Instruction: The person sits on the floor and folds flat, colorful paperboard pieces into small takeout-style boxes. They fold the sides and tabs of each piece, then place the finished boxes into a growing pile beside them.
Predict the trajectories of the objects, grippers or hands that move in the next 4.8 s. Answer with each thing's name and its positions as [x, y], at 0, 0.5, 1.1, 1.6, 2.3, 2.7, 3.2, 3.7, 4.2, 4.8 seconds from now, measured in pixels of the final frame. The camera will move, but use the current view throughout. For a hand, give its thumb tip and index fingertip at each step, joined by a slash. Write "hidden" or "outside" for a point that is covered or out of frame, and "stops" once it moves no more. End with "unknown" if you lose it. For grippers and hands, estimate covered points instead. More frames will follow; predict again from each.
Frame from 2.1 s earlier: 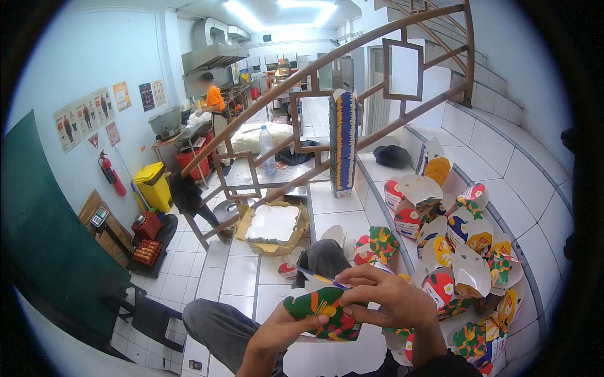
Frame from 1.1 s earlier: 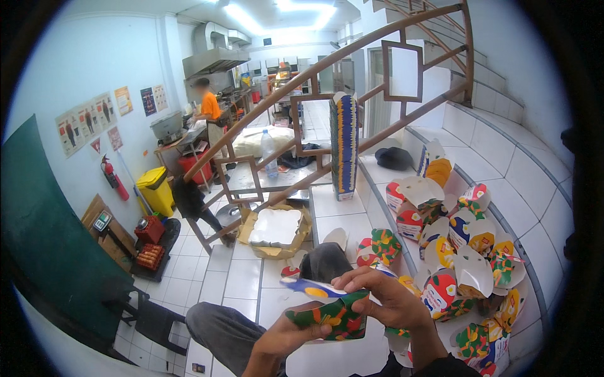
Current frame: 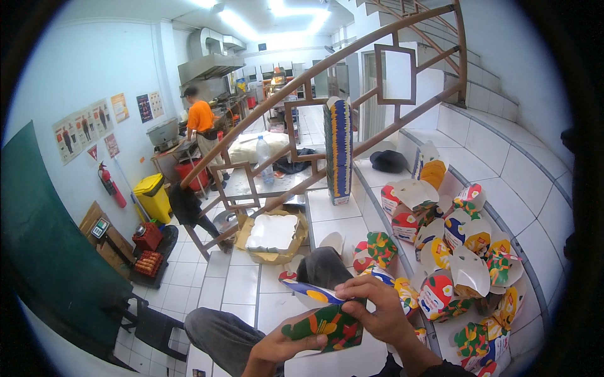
colorful paperboard takeout box: [323, 317] [319, 317] [335, 255] [321, 282] [327, 288] [328, 278] [334, 272] [331, 271] [319, 313] [317, 321]
left hand: [325, 339]/[332, 316] [320, 331]/[326, 317] [340, 352]/[349, 337] [327, 328]/[310, 295] [341, 323]/[340, 300] [334, 314]/[333, 303] [330, 315]/[323, 308] [335, 319]/[329, 312] [321, 334]/[324, 316] [317, 340]/[324, 321]
right hand: [341, 311]/[341, 293] [340, 321]/[336, 294] [378, 281]/[384, 259] [365, 288]/[372, 262] [347, 330]/[344, 316] [346, 312]/[346, 298] [347, 318]/[349, 301] [339, 324]/[345, 307] [343, 338]/[345, 324] [345, 337]/[350, 311]

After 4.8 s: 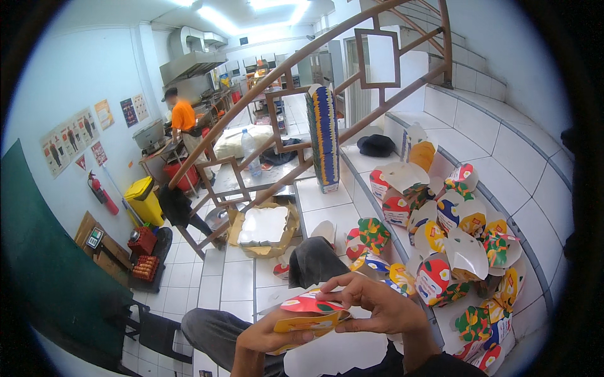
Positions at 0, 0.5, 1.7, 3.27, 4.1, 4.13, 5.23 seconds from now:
colorful paperboard takeout box: [310, 316] [310, 315] [311, 294] [310, 294] [486, 214] [495, 213] [466, 216]
colorful paperboard takeout box: [335, 353] [335, 353] [335, 353] [335, 353] [335, 353] [335, 353] [329, 324]
left hand: [311, 335]/[317, 314] [309, 335]/[317, 311] [303, 299]/[300, 279] [300, 302]/[291, 280] [289, 322]/[282, 298] [289, 322]/[282, 300] [317, 347]/[293, 327]
right hand: [338, 331]/[342, 304] [342, 319]/[343, 305] [335, 326]/[327, 316] [327, 318]/[344, 290] [480, 229]/[523, 212] [487, 226]/[527, 213] [370, 304]/[379, 281]

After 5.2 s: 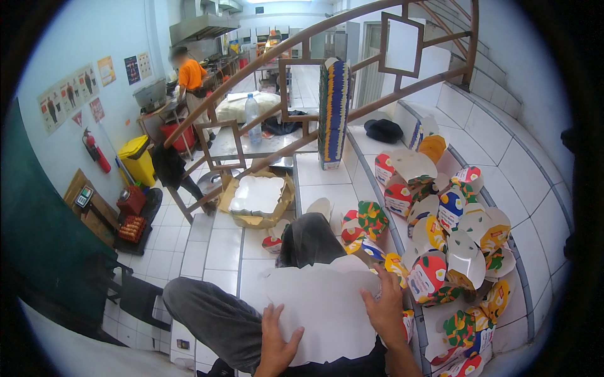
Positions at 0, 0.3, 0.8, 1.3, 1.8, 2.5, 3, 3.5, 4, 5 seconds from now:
colorful paperboard takeout box: [323, 309] [322, 303] [320, 259] [289, 280] [303, 277] [305, 271] [287, 267] [288, 266] [291, 274] [329, 289]
left hand: [303, 331]/[280, 307] [286, 320]/[267, 296] [325, 340]/[336, 321] [329, 310]/[330, 286] [319, 305]/[323, 295] [303, 313]/[285, 297] [305, 301]/[307, 284] [314, 310]/[309, 283] [312, 314]/[313, 288] [323, 336]/[329, 298]
right hand: [364, 292]/[376, 269] [388, 275]/[395, 258] [357, 292]/[349, 270] [340, 313]/[333, 301] [343, 296]/[350, 280] [360, 273]/[361, 253] [346, 318]/[349, 289] [343, 312]/[357, 302] [341, 317]/[348, 292] [318, 313]/[312, 271]

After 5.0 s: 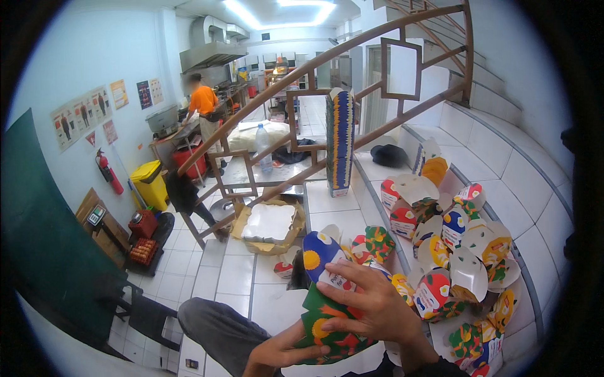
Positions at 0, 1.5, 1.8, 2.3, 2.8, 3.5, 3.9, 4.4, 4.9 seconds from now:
colorful paperboard takeout box: [332, 302] [319, 309] [321, 313] [311, 306] [310, 312] [297, 289] [308, 258] [318, 252] [311, 233]
left hand: [330, 348]/[336, 315] [325, 319]/[329, 310] [326, 328]/[331, 314] [336, 337]/[342, 329] [344, 348]/[354, 338] [327, 344]/[343, 326] [330, 330]/[338, 317] [299, 297]/[273, 246] [289, 297]/[265, 231]
right hand: [325, 326]/[319, 289] [342, 323]/[337, 309] [349, 321]/[347, 312] [362, 327]/[355, 320] [369, 331]/[366, 312] [343, 328]/[358, 272] [371, 291]/[374, 252] [370, 264]/[376, 237] [362, 257]/[366, 227]

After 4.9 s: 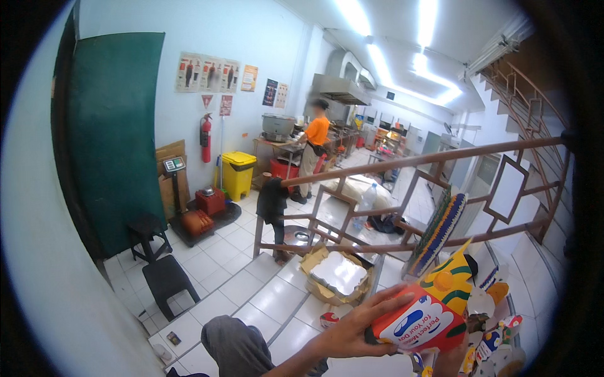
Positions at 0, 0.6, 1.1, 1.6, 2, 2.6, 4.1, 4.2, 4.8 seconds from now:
colorful paperboard takeout box: [427, 306] [435, 323] [423, 319] [421, 319] [416, 316] [417, 319] [387, 345] stops
left hand: [395, 349]/[411, 292] [405, 365]/[427, 329] [409, 361]/[425, 336] [417, 365]/[435, 339] [416, 360]/[432, 344] [411, 359]/[419, 352] [388, 352]/[393, 340] [389, 352]/[394, 342] [390, 358]/[396, 341]
right hand: [444, 337]/[452, 317] [435, 358]/[441, 337] [414, 361]/[421, 342] [418, 360]/[420, 348] [420, 359]/[424, 344] [422, 358]/[432, 349] [406, 363]/[415, 347] [407, 362]/[418, 349] [407, 359]/[421, 348]

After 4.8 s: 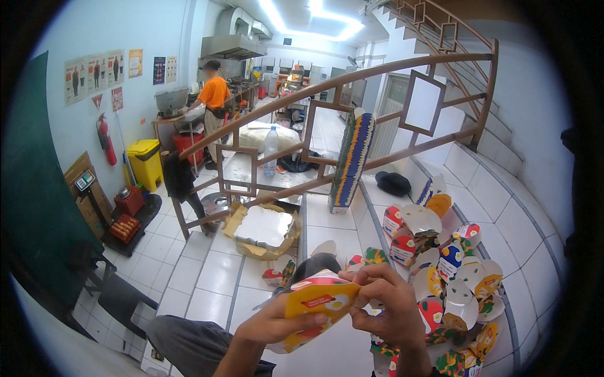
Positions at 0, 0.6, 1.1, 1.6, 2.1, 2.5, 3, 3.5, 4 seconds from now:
colorful paperboard takeout box: [316, 306] [316, 304] [312, 302] [324, 305] [320, 298] [320, 301] [318, 306] [320, 307] [329, 311]
left hand: [324, 317]/[327, 292] [323, 315]/[330, 291] [308, 305]/[318, 289] [326, 305]/[329, 285] [325, 300]/[328, 282] [325, 301]/[330, 284] [324, 307]/[332, 287] [333, 320]/[339, 284] [330, 330]/[338, 301]
right hand: [344, 315]/[353, 300] [349, 313]/[353, 303] [351, 328]/[342, 297] [365, 287]/[361, 266] [350, 291]/[349, 268] [349, 293]/[348, 282] [357, 304]/[357, 290] [360, 310]/[359, 285] [362, 314]/[373, 283]

